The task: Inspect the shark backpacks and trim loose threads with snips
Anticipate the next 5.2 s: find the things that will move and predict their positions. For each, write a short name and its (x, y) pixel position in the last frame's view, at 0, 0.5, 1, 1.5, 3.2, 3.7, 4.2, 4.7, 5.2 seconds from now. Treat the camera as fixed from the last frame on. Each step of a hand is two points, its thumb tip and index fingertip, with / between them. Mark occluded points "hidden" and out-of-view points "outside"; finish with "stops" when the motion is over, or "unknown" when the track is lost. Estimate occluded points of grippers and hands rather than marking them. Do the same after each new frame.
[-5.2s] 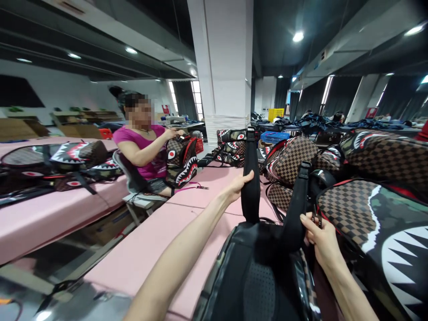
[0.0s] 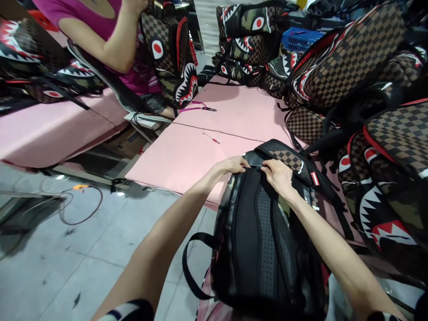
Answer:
checkered camo shark backpack with black back panel: (266, 234) (265, 227) (265, 226) (265, 226) (270, 231) (270, 229) (272, 231) (275, 238) (272, 245)
small black thread snips: (259, 167) (254, 167) (253, 166) (256, 166) (299, 193) (332, 120) (282, 200) (291, 233) (277, 216)
left hand: (242, 172)/(249, 172) (240, 172)/(248, 171) (241, 172)/(249, 171) (241, 172)/(248, 171) (265, 177)/(268, 170) (270, 163)/(267, 174) (280, 180)/(269, 176) (271, 215)/(263, 218) (271, 229)/(265, 234)
right hand: (261, 168)/(260, 166) (257, 168)/(256, 167) (256, 166)/(255, 166) (257, 167)/(255, 166) (289, 192)/(284, 198) (342, 95)/(324, 95) (285, 193)/(285, 193) (295, 223)/(287, 224) (284, 215)/(283, 211)

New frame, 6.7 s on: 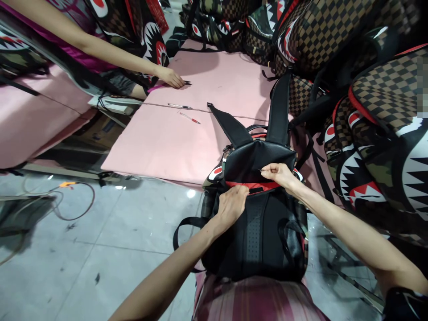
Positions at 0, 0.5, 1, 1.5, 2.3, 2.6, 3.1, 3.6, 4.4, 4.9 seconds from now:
small black thread snips: (263, 170) (263, 170) (261, 185) (259, 184) (259, 185) (259, 184) (259, 183) (260, 165) (270, 168) (253, 184)
left hand: (247, 192)/(248, 192) (253, 185)/(253, 188) (245, 177)/(243, 179) (246, 177)/(246, 180) (251, 203)/(256, 197) (250, 205)/(256, 198) (250, 205)/(256, 198) (249, 205)/(257, 197) stops
right hand: (260, 175)/(261, 175) (262, 173)/(263, 173) (266, 184)/(266, 181) (262, 184)/(262, 185) (263, 182)/(263, 180) (261, 185)/(261, 183) (262, 185)/(261, 184) (257, 174)/(256, 171) (260, 176)/(263, 183) (255, 185)/(258, 188)

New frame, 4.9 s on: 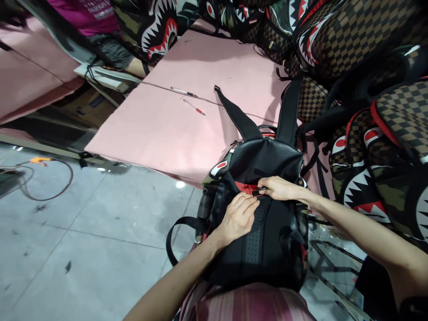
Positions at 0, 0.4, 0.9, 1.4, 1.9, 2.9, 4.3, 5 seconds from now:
small black thread snips: (260, 190) (273, 174) (277, 171) (264, 165) (262, 165) (262, 167) (264, 162) (262, 161)
left hand: (251, 210)/(262, 203) (256, 176)/(253, 176) (252, 168)/(251, 168) (250, 169)/(250, 170) (253, 171)/(250, 171) (252, 168)/(251, 170) (248, 161)/(248, 164) (248, 158)/(248, 162)
right hand: (262, 192)/(265, 195) (277, 180)/(278, 170) (273, 177)/(275, 167) (265, 166)/(265, 165) (265, 164)/(264, 165) (264, 165)/(263, 165) (266, 161)/(266, 161) (264, 161)/(264, 160)

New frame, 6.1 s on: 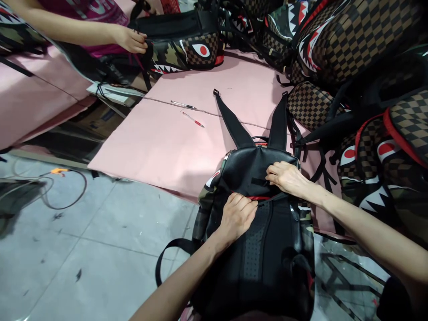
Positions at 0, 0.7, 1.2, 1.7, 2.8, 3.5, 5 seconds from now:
checkered camo shark backpack with black back panel: (255, 232) (255, 233) (255, 243) (257, 230) (257, 246) (259, 247) (262, 248)
small black thread snips: (267, 181) (267, 181) (284, 237) (289, 191) (265, 219) (267, 218) (282, 231)
left hand: (255, 207)/(258, 204) (255, 208)/(258, 205) (253, 239)/(260, 230) (256, 202)/(260, 196) (255, 239)/(257, 237) (254, 237)/(258, 236) (260, 217)/(258, 220)
right hand: (270, 181)/(269, 181) (269, 180)/(269, 181) (293, 225)/(282, 220) (293, 197)/(286, 193) (270, 219)/(272, 214) (272, 219)/(273, 214) (283, 224)/(281, 225)

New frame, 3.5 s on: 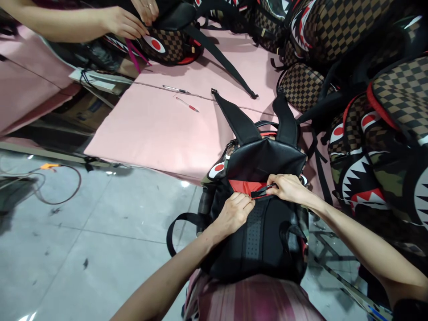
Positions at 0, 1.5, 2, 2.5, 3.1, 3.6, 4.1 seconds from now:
checkered camo shark backpack with black back panel: (257, 214) (259, 215) (260, 215) (259, 199) (252, 199) (250, 197) (254, 201)
small black thread snips: (263, 190) (277, 200) (280, 193) (278, 147) (243, 188) (262, 198) (336, 221)
left hand: (252, 205)/(256, 204) (257, 188)/(255, 192) (249, 175)/(246, 181) (202, 213)/(201, 203) (214, 199)/(219, 191) (197, 202)/(200, 198) (213, 209)/(214, 211)
right hand: (268, 190)/(268, 187) (278, 193)/(275, 195) (282, 188)/(274, 189) (277, 152)/(270, 146) (234, 192)/(232, 190) (261, 202)/(259, 196) (333, 218)/(329, 208)

